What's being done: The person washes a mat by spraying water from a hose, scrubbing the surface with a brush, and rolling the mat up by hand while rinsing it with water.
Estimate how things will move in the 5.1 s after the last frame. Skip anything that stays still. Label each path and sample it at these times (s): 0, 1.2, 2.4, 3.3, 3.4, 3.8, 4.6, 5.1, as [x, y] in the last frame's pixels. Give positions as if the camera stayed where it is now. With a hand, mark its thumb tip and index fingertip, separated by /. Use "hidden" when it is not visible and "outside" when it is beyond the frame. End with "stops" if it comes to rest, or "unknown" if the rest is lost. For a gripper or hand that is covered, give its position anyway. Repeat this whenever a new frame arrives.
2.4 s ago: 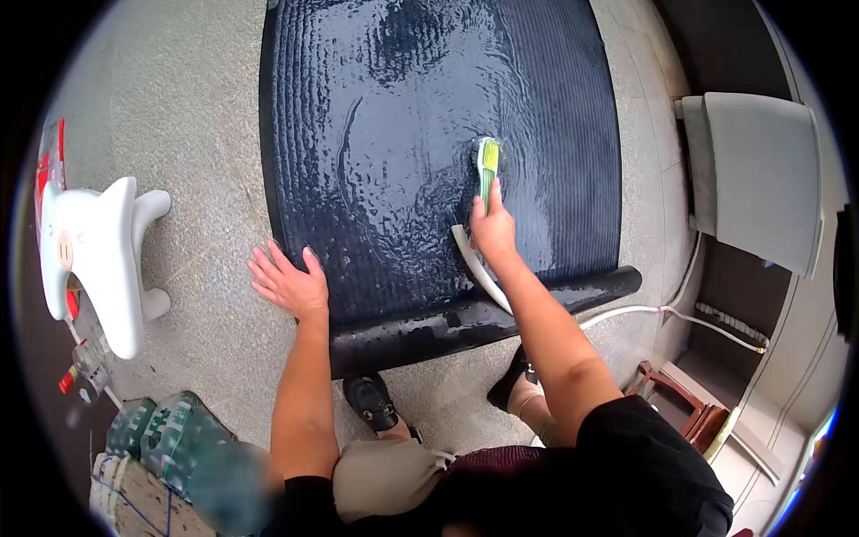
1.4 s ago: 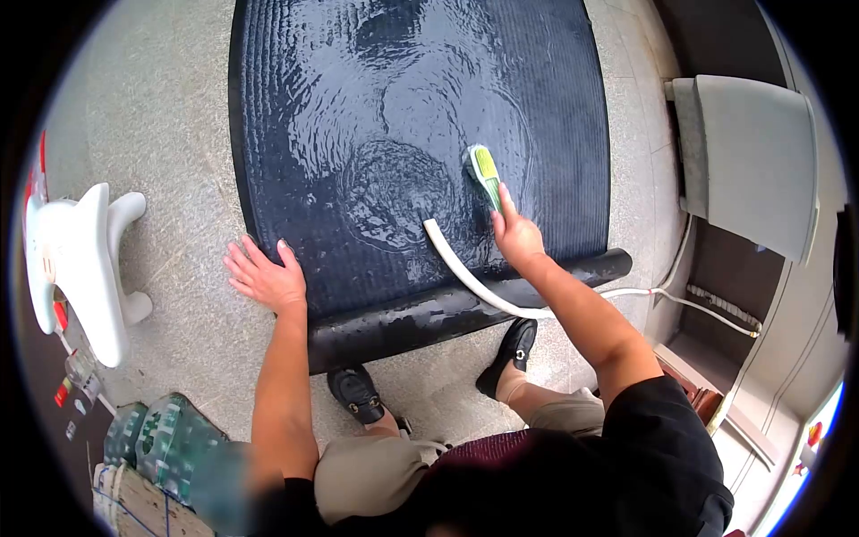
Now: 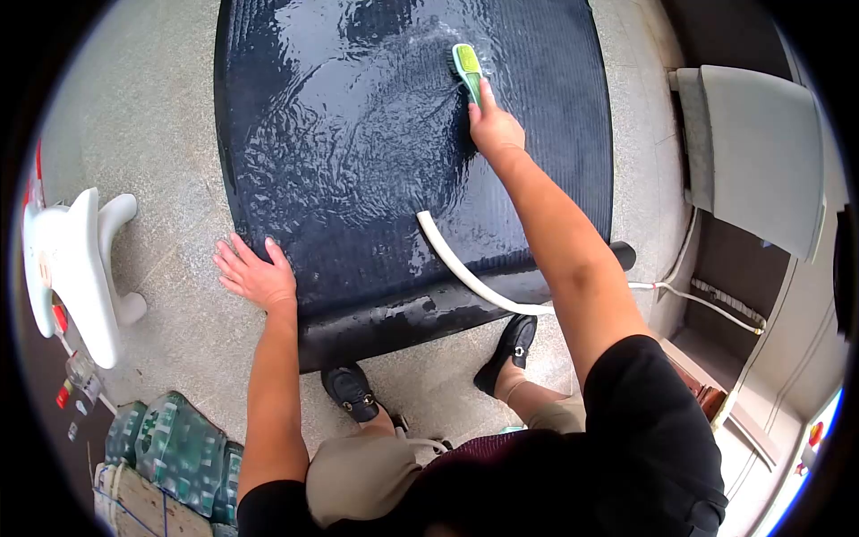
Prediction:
green and white scrub brush: [472, 81] [547, 178] [545, 237] [530, 216] [522, 253] [517, 237] [533, 259] [538, 230]
white water hose: [494, 298] [494, 298] [494, 298] [559, 315] [547, 320] [536, 323] [523, 329] [521, 328]
left hand: [267, 240]/[231, 233] [266, 238]/[228, 233] [375, 205]/[345, 174] [487, 269]/[470, 223] [482, 278]/[464, 233] [484, 275]/[473, 230] [489, 272]/[482, 230] [505, 260]/[501, 221]
right hand: [466, 116]/[477, 89] [544, 204]/[557, 181] [550, 257]/[555, 228] [535, 247]/[538, 216] [528, 275]/[528, 242] [525, 262]/[520, 229] [538, 280]/[539, 248] [542, 258]/[544, 226]

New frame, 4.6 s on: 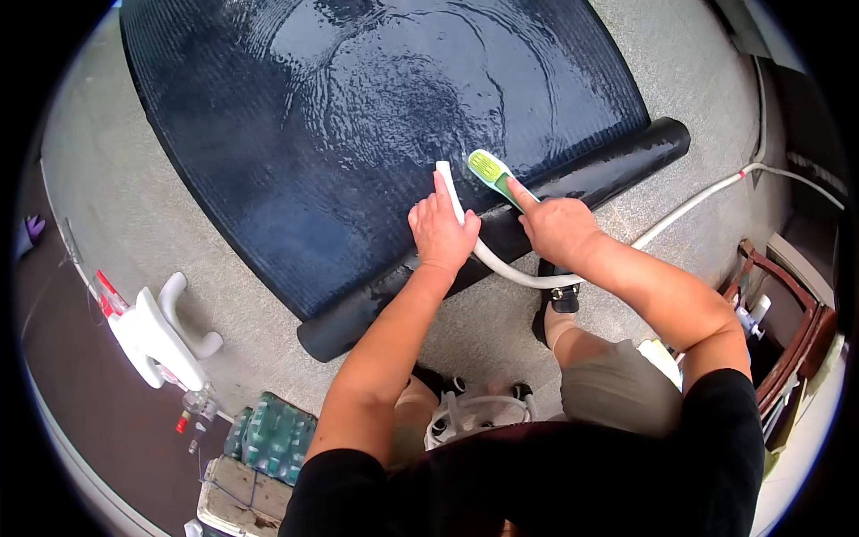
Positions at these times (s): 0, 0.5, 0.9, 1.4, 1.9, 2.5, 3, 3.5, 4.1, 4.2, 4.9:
green and white scrub brush: [505, 184] [500, 146] [528, 162] [501, 93] [497, 94] outside [350, 10] [296, 41] outside outside [527, 57]
white water hose: [517, 277] [528, 272] [527, 250] [507, 236] stops
left hand: [468, 215]/[434, 174] [486, 194]/[457, 153] [474, 150]/[451, 121] unknown
right hand: [520, 208]/[509, 168] [520, 178]/[506, 138] [545, 195]/[537, 156] [516, 125]/[511, 90] [516, 121]/[509, 85] [441, 28]/[441, 3] [363, 36]/[360, 12] [321, 61]/[311, 40] outside [475, 28]/[475, 2] [536, 89]/[534, 54]

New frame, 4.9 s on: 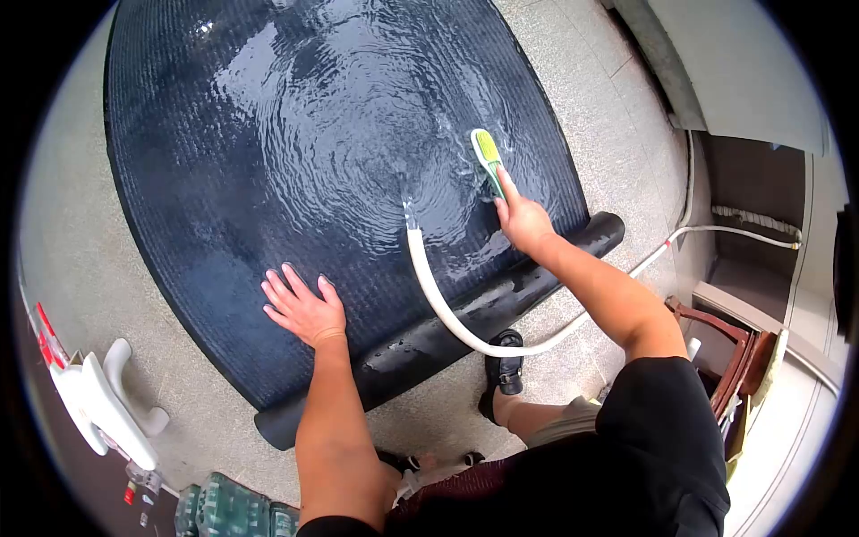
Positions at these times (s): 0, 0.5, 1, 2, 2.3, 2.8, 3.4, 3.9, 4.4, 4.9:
green and white scrub brush: [493, 166] [482, 70] [506, 57] [513, 105] [498, 97] [509, 121] [514, 161] [528, 155] [532, 253] [532, 222]
right hand: [497, 198]/[499, 163] [486, 100]/[494, 73] [495, 72]/[512, 56] [510, 125]/[519, 98] [494, 122]/[509, 96] [503, 149]/[521, 123] [507, 181]/[526, 153] [518, 176]/[542, 151] [527, 276]/[541, 242] [522, 231]/[540, 210]

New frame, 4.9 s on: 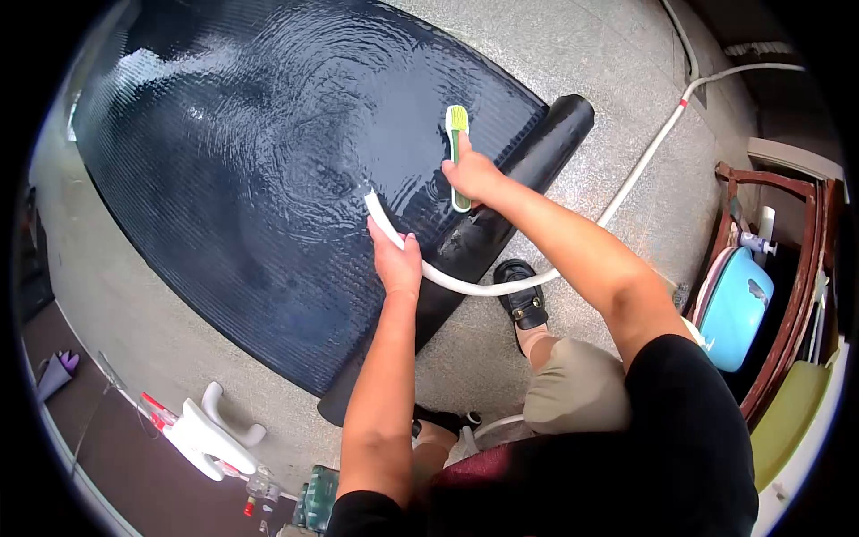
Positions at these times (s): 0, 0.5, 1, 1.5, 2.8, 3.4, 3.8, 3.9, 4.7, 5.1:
green and white scrub brush: [458, 150] [453, 168] [492, 134] [517, 117] [461, 144] [459, 101] [486, 101] [480, 94] [453, 74] [425, 57]
white water hose: [454, 285] [483, 283] [485, 284] [484, 284] [452, 263] [436, 264] stops
left hand: [412, 235]/[371, 215] [459, 216]/[431, 185] [455, 215]/[431, 187] [455, 216]/[435, 185] [396, 202]/[368, 188] unknown
right hand: [446, 165]/[467, 134] [445, 164]/[472, 136] [475, 134]/[507, 126] [498, 113]/[528, 118] [455, 156]/[475, 132] [458, 114]/[465, 90] [485, 109]/[488, 89] [481, 103]/[484, 84] [466, 94]/[454, 69] [432, 82]/[428, 57]

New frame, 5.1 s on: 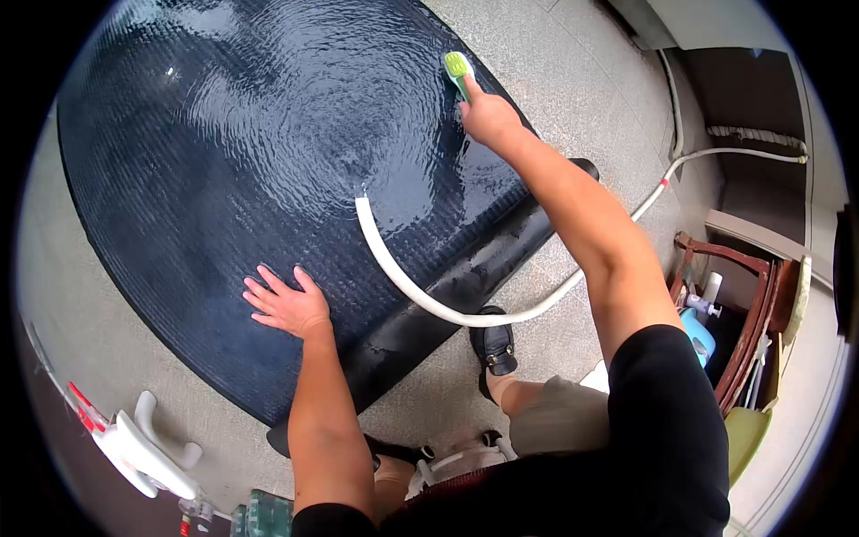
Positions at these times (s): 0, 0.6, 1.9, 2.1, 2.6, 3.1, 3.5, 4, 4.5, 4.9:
green and white scrub brush: [464, 83] [375, 107] [378, 116] [447, 122] [272, 128] [344, 76] [524, 224] [590, 199] [505, 112] [503, 84]
right hand: [464, 113]/[466, 84] [388, 123]/[391, 92] [388, 135]/[395, 101] [449, 156]/[448, 124] [282, 161]/[274, 134] [348, 94]/[357, 65] [531, 260]/[548, 248] [584, 231]/[599, 208] [501, 147]/[499, 118] [516, 120]/[499, 94]

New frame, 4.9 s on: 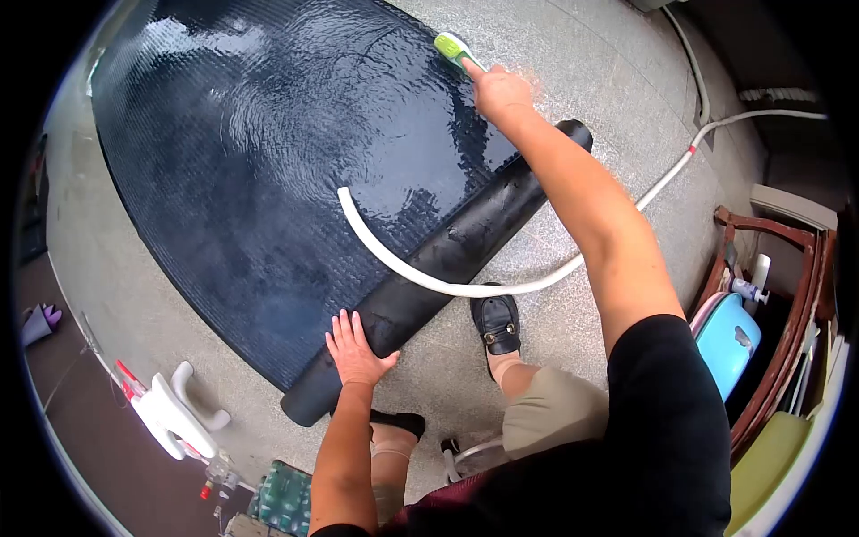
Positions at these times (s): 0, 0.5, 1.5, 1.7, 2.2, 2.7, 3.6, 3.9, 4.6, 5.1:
green and white scrub brush: [466, 60] [602, 140] [575, 188] stops
white water hose: [429, 283] [429, 283] [429, 283] [429, 283] [429, 283] [429, 283] [439, 247] [549, 316] [452, 361] [504, 337]
black ribbed rubber mat: [318, 181] [321, 186] [315, 196] [308, 195] [308, 197] [332, 221] [321, 216] [328, 223] [351, 240] [347, 240]
left hand: [394, 355]/[351, 312] [395, 355]/[351, 312] [353, 331]/[340, 305] [349, 334]/[321, 291] [340, 340]/[333, 320] [373, 376]/[371, 359] [384, 340]/[335, 300] [422, 321]/[370, 273] [356, 374]/[316, 347] [356, 381]/[314, 345]
right hand: [483, 91]/[463, 71] [590, 151]/[607, 136] [484, 231]/[442, 211] [473, 221]/[422, 194] [470, 206]/[449, 199] [513, 236]/[495, 233] [410, 257]/[411, 239] [521, 323]/[532, 315] [440, 384]/[455, 365] [491, 349]/[505, 335]

